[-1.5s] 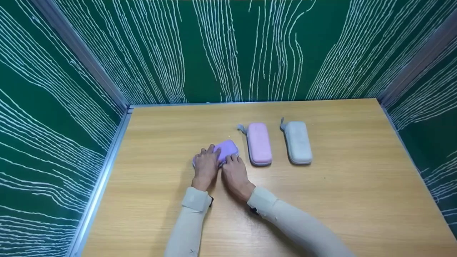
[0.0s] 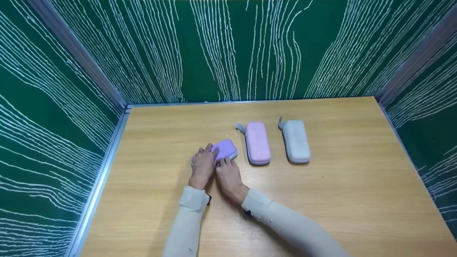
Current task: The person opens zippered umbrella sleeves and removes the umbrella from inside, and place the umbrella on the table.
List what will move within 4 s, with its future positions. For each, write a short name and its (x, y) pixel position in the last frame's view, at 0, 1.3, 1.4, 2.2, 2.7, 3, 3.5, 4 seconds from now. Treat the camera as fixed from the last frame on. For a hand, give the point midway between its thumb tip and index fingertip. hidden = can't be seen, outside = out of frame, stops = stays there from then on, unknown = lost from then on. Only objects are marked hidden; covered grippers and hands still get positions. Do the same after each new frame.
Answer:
right hand: (228, 163) (238, 150) (237, 150) (235, 153) (235, 154) (235, 154) (236, 154) (234, 159)

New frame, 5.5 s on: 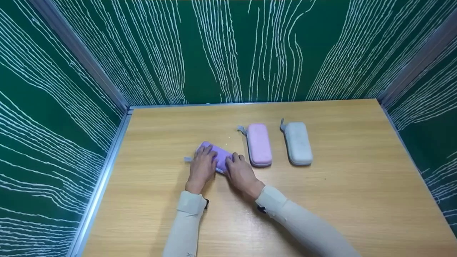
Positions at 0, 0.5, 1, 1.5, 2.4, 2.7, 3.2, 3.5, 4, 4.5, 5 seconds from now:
left hand: (226, 156) (226, 154) (227, 155) (228, 154) (230, 153) (231, 153) (231, 153) (232, 154) (233, 155) (237, 160) (235, 160)
right hand: (235, 162) (234, 164) (235, 164) (233, 165) (233, 166) (234, 167) (231, 168) (229, 169) (235, 169) (244, 166) (243, 165)

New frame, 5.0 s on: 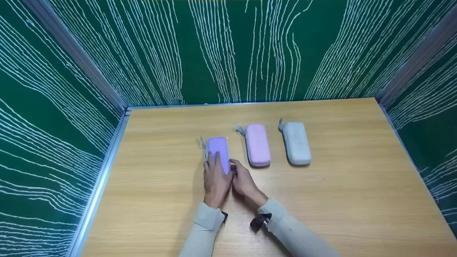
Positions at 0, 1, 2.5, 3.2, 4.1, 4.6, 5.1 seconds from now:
purple zippered umbrella case: (218, 158) (215, 158) (208, 157) stops
left hand: (233, 160) (219, 157) (203, 161) (206, 159) (208, 159) stops
right hand: (242, 166) (240, 166) (223, 164) (223, 163) (223, 159) stops

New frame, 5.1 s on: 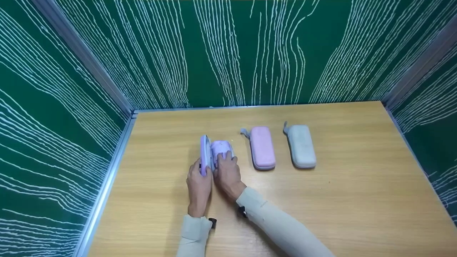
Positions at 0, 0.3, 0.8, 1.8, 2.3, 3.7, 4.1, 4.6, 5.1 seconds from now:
purple zippered umbrella case: (214, 159) (213, 159) (212, 160) (198, 158) (192, 154) (193, 142) (193, 139) stops
folded purple umbrella: (222, 158) (223, 157) (223, 155) (230, 149) (231, 150) (226, 143) (226, 140) stops
left hand: (214, 161) (211, 161) (207, 161) (190, 158) (185, 153) (187, 141) (188, 140) stops
right hand: (228, 161) (230, 159) (231, 158) (239, 150) (239, 151) (233, 145) (232, 141) stops

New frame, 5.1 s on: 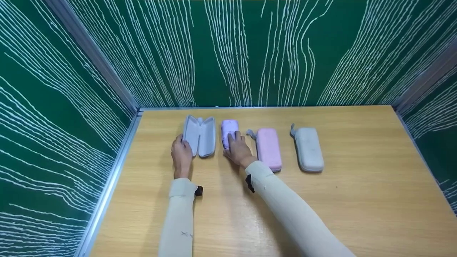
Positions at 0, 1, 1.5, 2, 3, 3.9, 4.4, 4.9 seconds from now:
left hand: (193, 136) (203, 140) (222, 142) (246, 148) (280, 158) (290, 161) (287, 163) (283, 165)
right hand: (235, 140) (249, 137) (259, 133) (271, 131) (285, 130) (290, 131) stops

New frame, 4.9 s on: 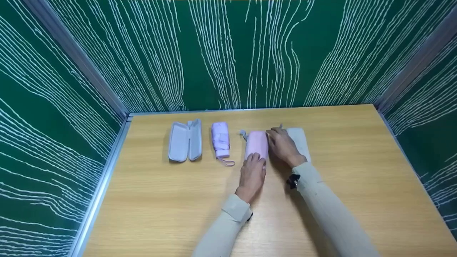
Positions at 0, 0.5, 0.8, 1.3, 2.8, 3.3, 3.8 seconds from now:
left hand: (273, 164) (271, 164) (272, 162) (269, 165) (266, 168) stops
right hand: (277, 133) (277, 134) (276, 135) (276, 135) (273, 138) (274, 141) (272, 143)

